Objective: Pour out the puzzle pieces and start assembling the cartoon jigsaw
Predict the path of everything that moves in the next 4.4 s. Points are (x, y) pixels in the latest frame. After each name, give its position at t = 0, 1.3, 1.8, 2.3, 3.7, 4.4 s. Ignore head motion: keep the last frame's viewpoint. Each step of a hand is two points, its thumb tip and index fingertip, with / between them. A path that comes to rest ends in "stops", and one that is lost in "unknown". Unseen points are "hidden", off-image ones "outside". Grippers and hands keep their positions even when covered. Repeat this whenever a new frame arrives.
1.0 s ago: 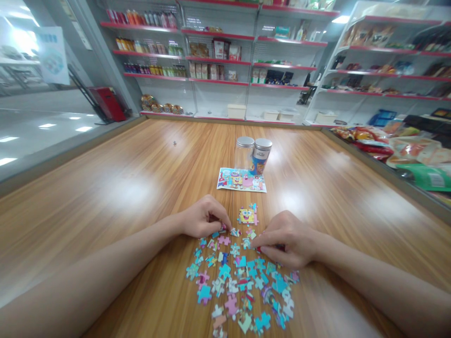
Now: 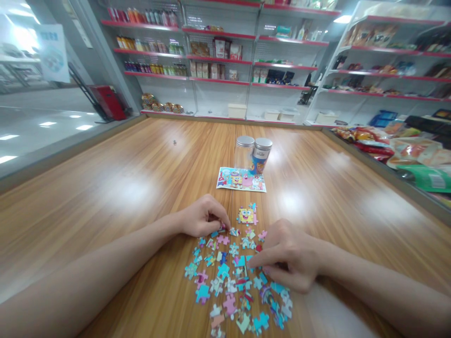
left hand: (220, 225)/(232, 233) (219, 228)/(230, 236) (223, 246)/(237, 255) (223, 246)/(230, 257) (224, 242)/(230, 254) (223, 241)/(231, 254)
right hand: (269, 271)/(250, 274) (268, 260)/(258, 263) (263, 266)/(250, 269) (261, 268)/(255, 272) (253, 279)/(254, 268) (260, 270)/(259, 265)

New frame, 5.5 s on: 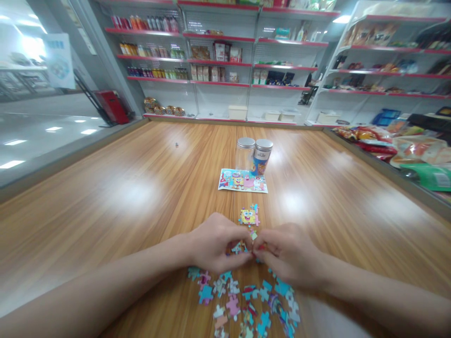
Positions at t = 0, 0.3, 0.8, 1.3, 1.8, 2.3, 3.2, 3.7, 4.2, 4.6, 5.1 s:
assembled SpongeBob puzzle section: (249, 216) (249, 216) (247, 208) (247, 206) (249, 207) stops
white and brown puzzle piece: (252, 252) (252, 225) (249, 222) (249, 222) (254, 217) (254, 218) (253, 217) (250, 218) (249, 218) (250, 221) (251, 222)
left hand: (249, 256)/(250, 253) (245, 226)/(243, 228) (244, 218)/(241, 221) (248, 214)/(243, 221) (240, 218)/(248, 213) (238, 217)/(247, 214) (239, 218)/(249, 212) (240, 220)/(250, 205) (239, 222)/(252, 209) (241, 226)/(252, 218) (241, 227)/(252, 219)
right hand: (258, 251)/(258, 254) (257, 227)/(257, 231) (257, 221)/(250, 207) (253, 228)/(249, 214) (259, 222)/(256, 212) (260, 223)/(255, 212) (258, 222)/(255, 213) (253, 224)/(250, 214) (256, 224)/(251, 211) (260, 220)/(254, 215) (261, 216)/(252, 213)

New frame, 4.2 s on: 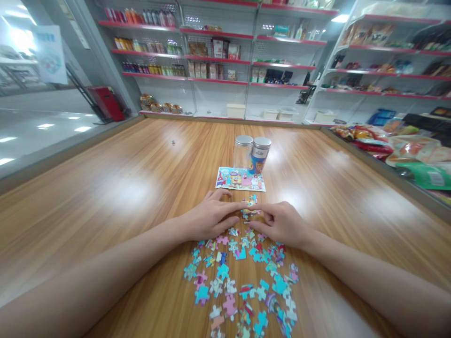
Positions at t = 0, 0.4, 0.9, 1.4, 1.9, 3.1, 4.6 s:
left hand: (237, 221)/(250, 207) (239, 224)/(250, 216) (238, 226)/(250, 218) (239, 225)/(248, 206) (239, 224)/(250, 208) (236, 220)/(246, 218) (228, 219)/(233, 223)
right hand: (254, 223)/(249, 210) (258, 219)/(252, 213) (259, 215)/(250, 212) (250, 223)/(248, 219) (251, 223)/(251, 218) (266, 216)/(254, 214) (258, 246)/(248, 245)

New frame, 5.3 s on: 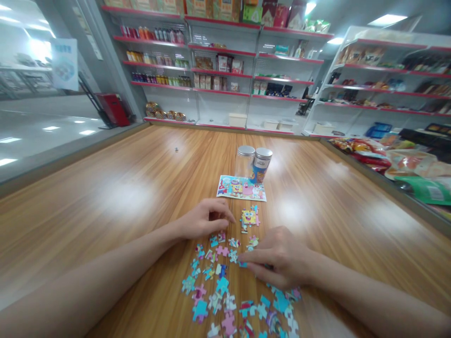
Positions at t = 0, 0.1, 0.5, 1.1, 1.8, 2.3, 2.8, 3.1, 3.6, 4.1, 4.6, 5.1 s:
left hand: (230, 225)/(234, 225) (228, 220)/(235, 216) (222, 239)/(233, 227) (220, 255)/(234, 240) (214, 263)/(238, 245) (205, 281)/(243, 245) (202, 292)/(249, 242) (199, 309)/(250, 243) (202, 301)/(251, 240) (213, 290)/(250, 237) stops
right hand: (251, 266)/(243, 264) (251, 266)/(245, 265) (254, 263)/(248, 261) (251, 291)/(230, 273) (255, 305)/(234, 296) (258, 300)/(239, 297) (261, 333)/(225, 323) (264, 324)/(230, 318) (272, 308)/(244, 314) (260, 253)/(247, 246) (254, 273)/(238, 241) (251, 285)/(236, 242)

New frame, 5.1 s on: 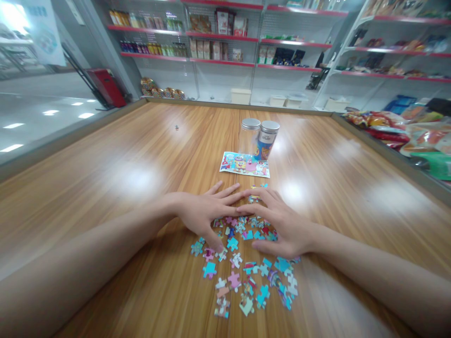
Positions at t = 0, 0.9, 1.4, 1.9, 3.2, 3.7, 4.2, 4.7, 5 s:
pale green puzzle piece: (247, 305) (247, 305) (249, 305) hidden (244, 248) (249, 238) stops
turquoise puzzle piece with red stripe: (251, 268) (251, 260) (229, 246) (229, 246) (229, 246) (229, 246) (229, 246) hidden hidden
left hand: (218, 251)/(255, 209) (220, 247)/(254, 209) (212, 323)/(254, 317) unknown
right hand: (255, 249)/(240, 212) (263, 286)/(261, 281) unknown

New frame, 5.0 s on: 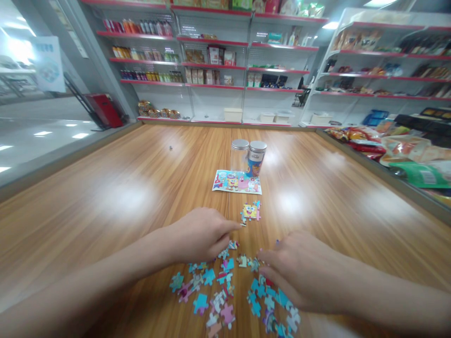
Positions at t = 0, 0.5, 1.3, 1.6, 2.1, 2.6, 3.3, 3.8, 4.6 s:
pale green puzzle piece: (242, 261) (243, 256) (248, 235) (248, 237) (249, 235) (248, 227) (249, 227) (247, 224) (247, 224)
left hand: (228, 235)/(236, 234) (222, 222)/(245, 220) (224, 221)/(244, 223) (225, 222)/(244, 224) (224, 222)/(243, 223) (224, 226)/(244, 225) (224, 225)/(243, 225) (228, 227)/(248, 228) (231, 232)/(249, 229)
right hand: (267, 272)/(272, 272) (264, 260)/(259, 263) (257, 234)/(256, 237) (257, 235)/(247, 233) (255, 237)/(249, 230) (252, 229)/(251, 222) (254, 227)/(251, 220) (252, 226)/(251, 220) (254, 229)/(250, 220)

